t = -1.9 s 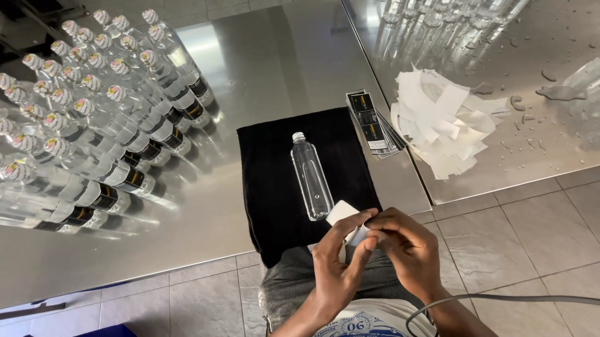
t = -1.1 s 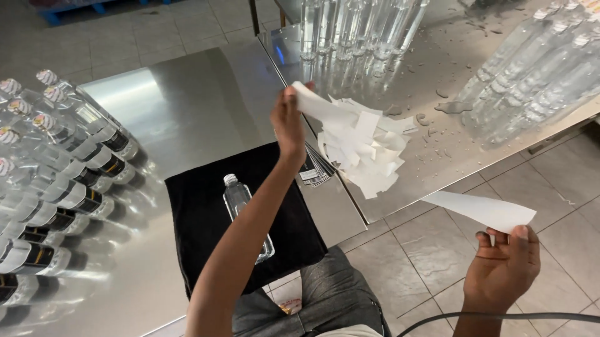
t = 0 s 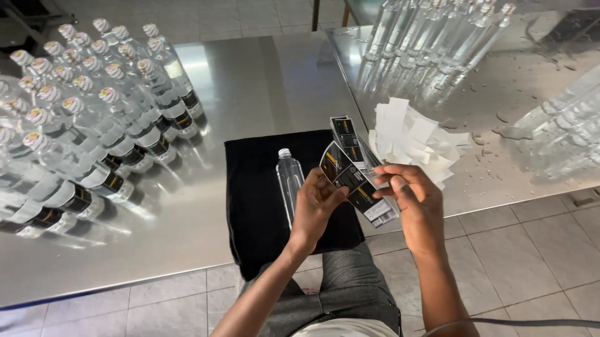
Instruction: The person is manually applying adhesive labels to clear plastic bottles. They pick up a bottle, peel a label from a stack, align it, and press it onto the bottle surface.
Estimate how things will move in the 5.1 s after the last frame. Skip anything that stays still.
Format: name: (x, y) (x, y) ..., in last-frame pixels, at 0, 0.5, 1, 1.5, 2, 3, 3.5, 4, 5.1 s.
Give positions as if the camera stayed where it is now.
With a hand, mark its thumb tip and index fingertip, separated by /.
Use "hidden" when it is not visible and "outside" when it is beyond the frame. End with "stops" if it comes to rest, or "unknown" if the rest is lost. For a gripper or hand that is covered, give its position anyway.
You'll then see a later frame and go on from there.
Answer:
clear plastic bottle: (292, 183) (292, 183) (292, 183) (292, 183) (292, 183) (294, 187) (288, 183) (250, 219) (308, 192)
black printed adhesive label: (356, 184) (294, 198) (290, 205) (292, 206) (292, 206) (293, 207) (302, 209) (279, 228) (296, 208)
left hand: (350, 188)/(341, 169) (279, 201)/(277, 198) (275, 205)/(274, 211) (278, 199)/(276, 206) (278, 202)/(275, 207) (283, 205)/(279, 204) (229, 227)/(254, 213) (249, 197)/(225, 184) (323, 206)/(282, 166)
right hand: (396, 180)/(386, 169) (330, 216)/(327, 211) (316, 201)/(315, 206) (323, 208)/(322, 203) (320, 207)/(319, 202) (306, 213)/(333, 192) (320, 223)/(331, 184) (300, 236)/(308, 206) (299, 205)/(309, 171)

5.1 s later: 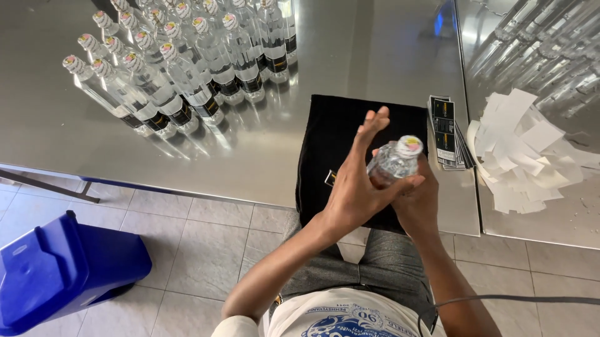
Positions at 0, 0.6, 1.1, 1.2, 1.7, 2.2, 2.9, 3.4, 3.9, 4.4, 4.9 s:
clear plastic bottle: (394, 166) (427, 193) (373, 247) (368, 254) (355, 239) (237, 124) (205, 103) (207, 99) (209, 94) stops
clear plastic bottle: hidden hidden hidden hidden hidden hidden (593, 13) (593, 13) (593, 10) (526, 51) (365, 168)
black printed adhesive label: (377, 178) (370, 173) (363, 201) (363, 205) (338, 208) (242, 135) (224, 118) (224, 114) stops
left hand: (418, 182)/(387, 129) (385, 202)/(370, 183) (374, 210)/(357, 195) (384, 214)/(357, 200) (348, 209)/(339, 193) (261, 132)/(231, 117) (238, 120)/(207, 114) unknown
right hand: (385, 176)/(401, 145) (425, 197)/(447, 172) (346, 285)/(388, 248) (337, 290)/(369, 267) (333, 271)/(349, 227) (382, 213)/(388, 182) (509, 139)/(523, 122) (581, 18)/outside (576, 14)/outside (514, 64)/(547, 37) (363, 150)/(367, 153)

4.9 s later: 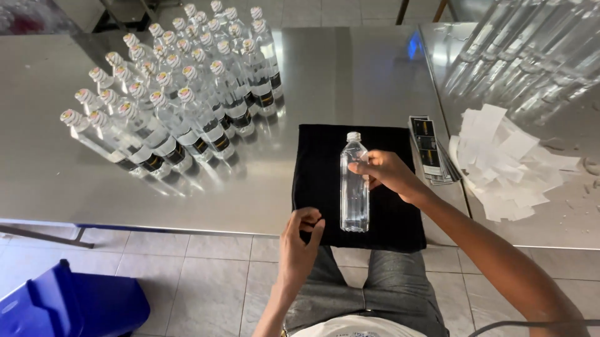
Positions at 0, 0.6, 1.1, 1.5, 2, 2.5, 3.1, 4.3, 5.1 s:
clear plastic bottle: (354, 183) (321, 185) (382, 185) (409, 184) (362, 182) stops
black printed adhesive label: hidden hidden hidden hidden (428, 141) (429, 149) (404, 230) (416, 207) (411, 223)
white label backing strip: hidden hidden hidden hidden hidden hidden (404, 230) (414, 210) (410, 225)
left hand: (321, 222)/(318, 214) (308, 190)/(305, 177) (378, 200)/(375, 185) (395, 209)/(393, 190) (355, 207)/(350, 188) (350, 206)/(341, 207) (417, 209)/(416, 193) (395, 198)/(398, 196) (403, 208)/(401, 201)
right hand: (352, 167)/(355, 169) (369, 172)/(376, 162) (457, 190)/(454, 184) (416, 197)/(422, 185) (406, 187)/(407, 178) (445, 176)/(441, 167) (431, 204)/(430, 188) (400, 203)/(406, 189) (402, 211)/(403, 206)

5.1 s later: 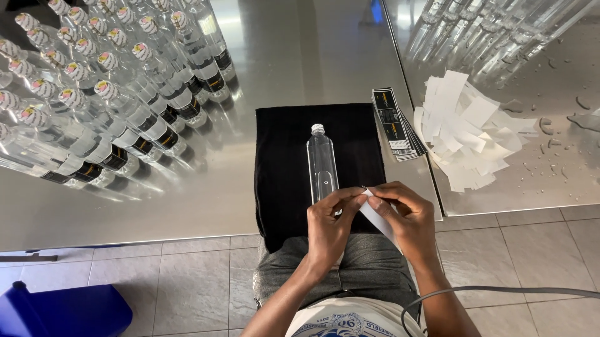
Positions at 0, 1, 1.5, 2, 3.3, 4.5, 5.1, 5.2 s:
black printed adhesive label: (375, 213) (353, 212) (362, 196) (414, 216) (486, 176) (332, 185) (327, 186) (322, 189)
white label backing strip: (375, 213) (358, 206) (359, 194) (398, 219) (443, 96) (443, 96) hidden hidden
left hand: (367, 196)/(365, 188) (362, 198)/(349, 166) (360, 223)/(363, 204) (403, 223)/(413, 228) (459, 196)/(464, 157) (329, 177)/(323, 159) (325, 210)/(322, 204) (322, 197)/(318, 198)
right hand: (367, 199)/(368, 192) (383, 202)/(378, 186) (399, 201)/(397, 194) (402, 225)/(405, 221) (510, 175)/(500, 163) (376, 182)/(370, 166) (350, 187)/(350, 189) (346, 190)/(345, 188)

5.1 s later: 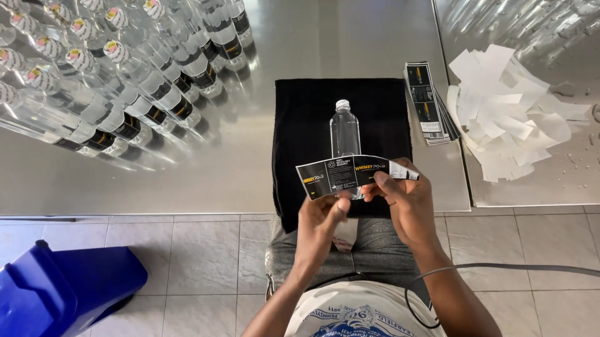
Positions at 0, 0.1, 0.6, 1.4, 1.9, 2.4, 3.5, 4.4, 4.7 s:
clear plastic bottle: (346, 145) (346, 145) (346, 145) (346, 145) (346, 145) (346, 145) (328, 170) (331, 188) (335, 193)
black printed adhesive label: (354, 175) (348, 178) (345, 173) (343, 175) (343, 174) (340, 172) (358, 198) (366, 215) (370, 218)
left hand: (349, 200)/(344, 192) (346, 185)/(341, 185) (333, 179)/(333, 188) (331, 186)/(329, 189) (335, 178)/(332, 183) (343, 167)/(340, 168) (340, 164)/(288, 125) (339, 166)/(315, 145) (340, 168)/(319, 149)
right hand: (377, 176)/(376, 178) (372, 178)/(370, 176) (370, 171)/(371, 175) (364, 169)/(365, 174) (364, 172)/(365, 176) (365, 170)/(369, 170) (365, 221)/(385, 153) (370, 184)/(367, 188) (372, 188)/(369, 189)

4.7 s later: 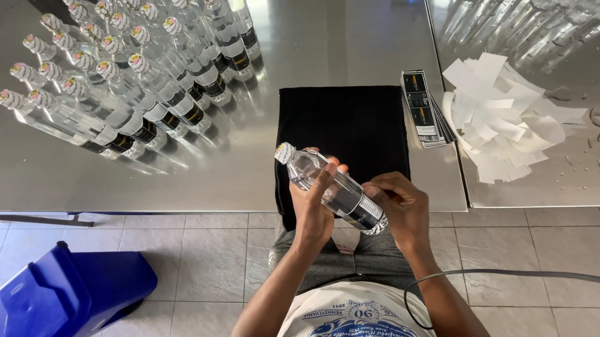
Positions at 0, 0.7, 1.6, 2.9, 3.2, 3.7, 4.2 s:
clear plastic bottle: (332, 190) (326, 183) (430, 178) (371, 254) (366, 247) (279, 173) (207, 102)
black printed adhesive label: (364, 213) (358, 202) (371, 167) (355, 210) (343, 211) (271, 186) (215, 120)
left hand: (334, 164)/(317, 149) (347, 176)/(320, 156) (374, 211)/(385, 193) (350, 212)/(350, 197) (339, 201)/(338, 193) (297, 187)/(263, 166) (231, 114)/(193, 108)
right hand: (366, 184)/(364, 186) (341, 225)/(365, 180) (402, 176)/(422, 161) (358, 251)/(356, 241) (354, 240)/(346, 241) (270, 205)/(271, 147) (375, 173)/(378, 140)

